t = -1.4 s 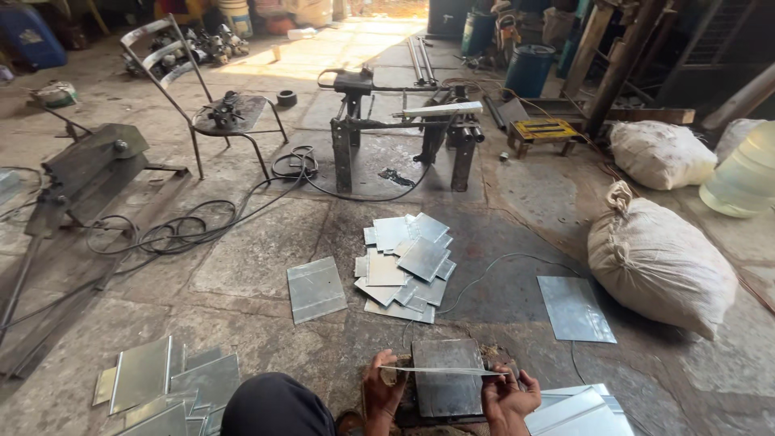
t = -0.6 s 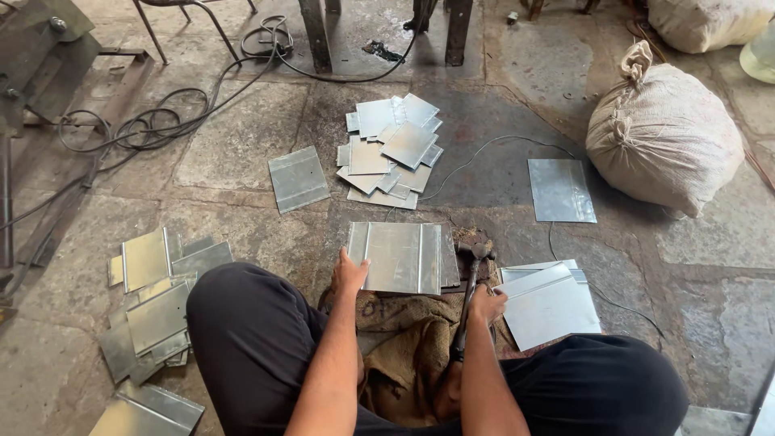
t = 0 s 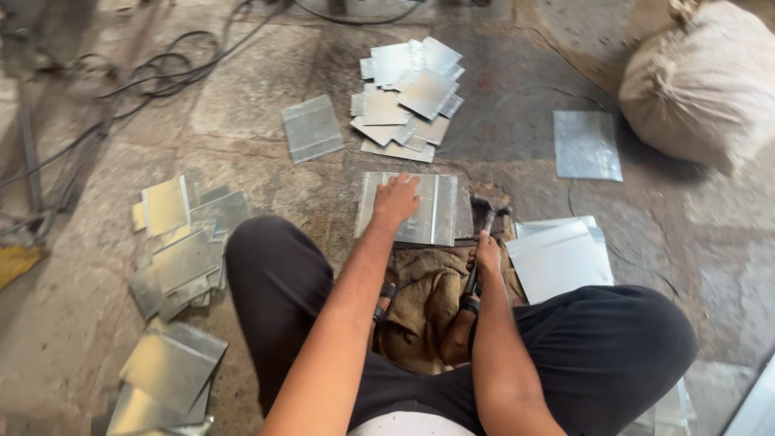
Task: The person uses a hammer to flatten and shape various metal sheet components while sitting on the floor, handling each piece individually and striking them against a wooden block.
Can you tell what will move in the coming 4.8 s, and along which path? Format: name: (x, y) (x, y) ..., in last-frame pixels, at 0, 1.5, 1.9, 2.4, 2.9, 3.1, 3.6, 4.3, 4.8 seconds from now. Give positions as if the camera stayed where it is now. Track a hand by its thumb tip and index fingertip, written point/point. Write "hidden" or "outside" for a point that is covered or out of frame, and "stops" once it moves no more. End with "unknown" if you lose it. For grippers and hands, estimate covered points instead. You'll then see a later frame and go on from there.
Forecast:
ribbed rectangular metal sheet: (408, 208) (405, 192) stops
dark ball-peen hammer: (486, 234) (484, 225) (484, 206) (470, 211) (482, 191) (474, 203) (472, 252) (561, 213) (475, 224)
left hand: (422, 197)/(420, 174) (432, 181)/(428, 159) (433, 179)/(431, 157) (433, 181)/(430, 160) (433, 184)/(433, 163) (432, 185)/(432, 162) (424, 193)/(427, 175) (419, 182)/(422, 158) (416, 187)/(422, 163)
right hand: (483, 223)/(475, 232) (477, 241)/(474, 252) (480, 223)/(474, 235) (475, 212)/(472, 226) (479, 199)/(474, 214) (473, 205)/(473, 221) (475, 252)/(463, 274) (520, 239)/(504, 241) (472, 255)/(465, 270)

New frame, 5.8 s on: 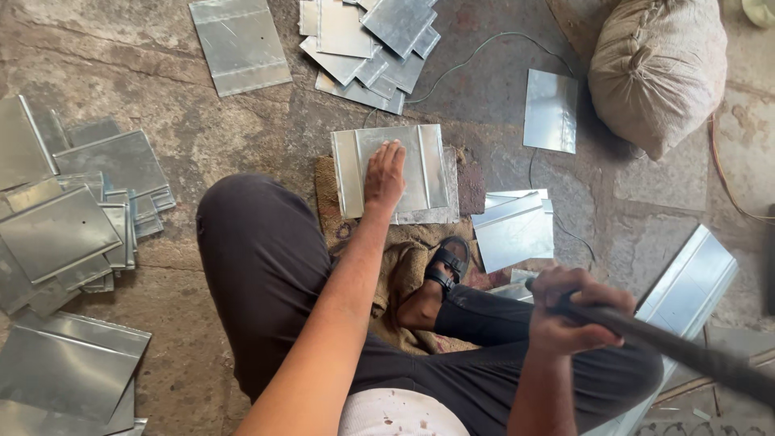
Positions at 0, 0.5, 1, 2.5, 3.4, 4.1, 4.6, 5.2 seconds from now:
dark ball-peen hammer: (684, 351) (496, 217) (458, 229) (453, 215) (515, 197) (483, 201) (466, 213) (586, 205)
left hand: (395, 159)/(404, 135) (399, 163)/(406, 139) (399, 158)/(406, 140) (400, 162)/(409, 141) (405, 159)/(410, 140) (400, 156)/(413, 140) (367, 156)/(316, 127) (373, 169)/(320, 151)
right hand: (601, 334)/(572, 294) (491, 263)/(475, 275) (451, 253)/(453, 255) (451, 245)/(447, 257) (510, 250)/(488, 260) (480, 239)/(467, 254) (461, 232)/(454, 250) (556, 245)/(521, 249)

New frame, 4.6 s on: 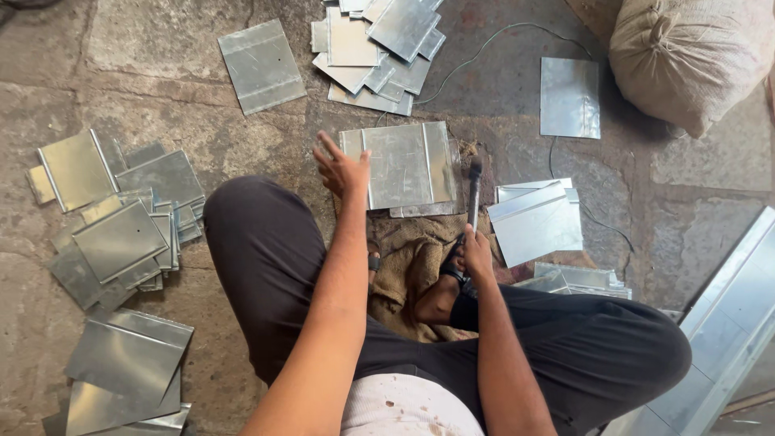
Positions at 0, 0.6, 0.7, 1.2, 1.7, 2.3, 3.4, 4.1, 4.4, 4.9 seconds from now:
ribbed rectangular metal sheet: (398, 166) (398, 174) (397, 175) (399, 173) (397, 175) (398, 180) stops
dark ball-peen hammer: (473, 202) (580, 177) (671, 251) (455, 179) (485, 214) (650, 277) (489, 156) (472, 154) (644, 207) (541, 133)
left hand: (368, 152)/(319, 129) (377, 164)/(327, 152) (375, 168)/(335, 161) (374, 166)/(339, 160) (373, 170)/(338, 159) (372, 175)/(343, 168) stops
right hand: (469, 221)/(464, 239) (551, 221)/(518, 229) (608, 268)/(567, 243) (467, 222)/(455, 241) (458, 229)/(456, 234) (560, 269)/(543, 233) (487, 209)/(472, 230) (475, 203)/(468, 226) (548, 231)/(520, 211) (522, 192)/(498, 205)

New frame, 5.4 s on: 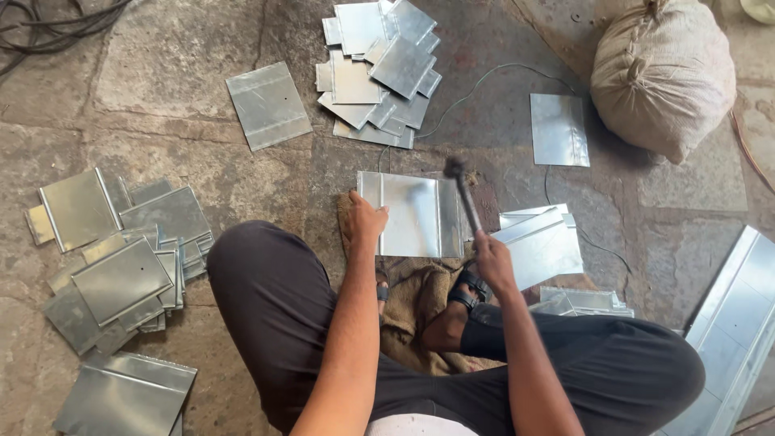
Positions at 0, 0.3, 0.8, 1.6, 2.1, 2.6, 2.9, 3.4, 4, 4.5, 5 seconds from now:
ribbed rectangular metal sheet: (409, 214) (408, 212) (405, 196) (404, 194) (405, 194) (413, 181) (420, 206) (416, 195) (407, 205) (403, 196) (400, 197)
dark ball-peen hammer: (469, 206) (501, 202) (574, 214) (468, 251) (473, 260) (525, 249) (533, 250) (515, 245) (477, 249) (529, 232) (485, 248)
left hand: (386, 206)/(356, 196) (383, 204)/(356, 196) (382, 188)/(353, 185) (380, 189)/(349, 182) (381, 188)/(349, 181) (388, 193)/(363, 190) (457, 271)/(454, 271) (438, 205)/(435, 175) (434, 216)/(420, 191) (432, 193)/(428, 169) (429, 190)/(429, 165)
right hand: (481, 232)/(474, 250) (485, 246)/(482, 247) (536, 264)/(513, 268) (465, 277)/(461, 294) (470, 294)/(461, 308) (513, 282)/(498, 294) (523, 283)/(505, 294) (509, 284)/(492, 296) (476, 279)/(469, 296) (524, 284)/(504, 296) (485, 286)/(476, 302)

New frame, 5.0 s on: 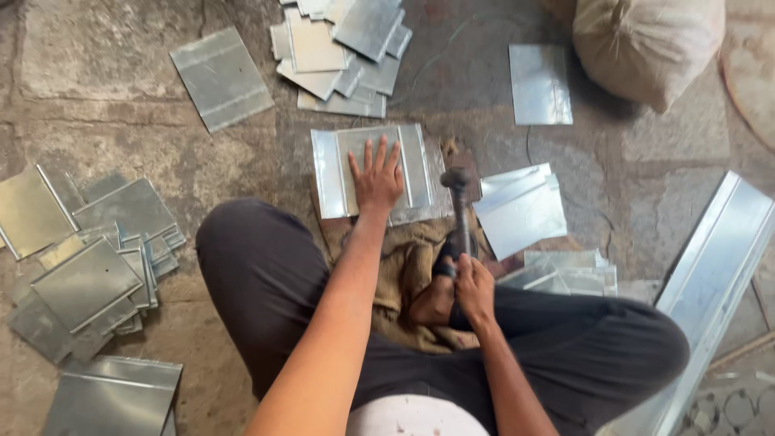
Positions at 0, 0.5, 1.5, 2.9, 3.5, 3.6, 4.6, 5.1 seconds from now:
dark ball-peen hammer: (461, 218) (465, 229) (551, 170) (650, 182) (553, 168) (573, 206) (444, 173) (689, 302)
left hand: (400, 162)/(399, 134) (400, 161)/(399, 135) (400, 161)/(398, 135) (399, 173)/(397, 147) (400, 174)/(397, 147) (401, 174)/(398, 147) (401, 183)/(398, 156) (396, 159)/(390, 133)
right hand: (464, 257)/(456, 274) (460, 254)/(456, 271) (525, 231)/(500, 238) (565, 230)/(537, 227) (524, 236)/(502, 239) (527, 254)/(504, 244) (456, 206)/(450, 225) (658, 320)/(603, 277)

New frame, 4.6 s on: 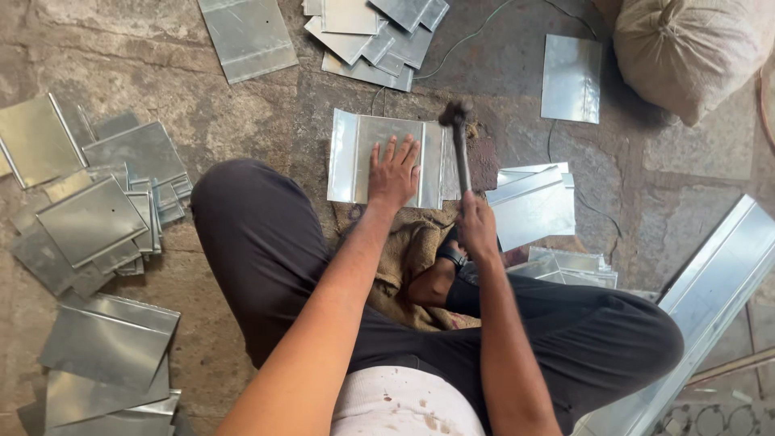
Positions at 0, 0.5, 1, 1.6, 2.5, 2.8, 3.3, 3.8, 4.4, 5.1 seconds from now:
ribbed rectangular metal sheet: (385, 160) (392, 150) (394, 145) (394, 146) (395, 146) (396, 144) (395, 143) (396, 145) (398, 144) (400, 154)
dark ball-peen hammer: (463, 157) (702, 315) (475, 214) (674, 342) (449, 212) (673, 229) (469, 183) (487, 205) (650, 272) (593, 230)
left hand: (417, 162)/(418, 134) (416, 136)/(414, 109) (398, 142)/(404, 116) (400, 139)/(407, 114) (403, 134)/(408, 112) (403, 136)/(409, 112) (402, 136)/(408, 112) (403, 139)/(410, 114) (404, 140)/(410, 114) (405, 152)/(412, 127)
right hand: (470, 192)/(460, 211) (667, 328)/(616, 280) (461, 256)/(464, 269) (564, 306)/(542, 280) (453, 241)/(451, 253) (592, 266)/(558, 260) (470, 228)/(462, 247) (480, 226)/(478, 231) (552, 257)/(540, 228) (534, 238)/(528, 233)

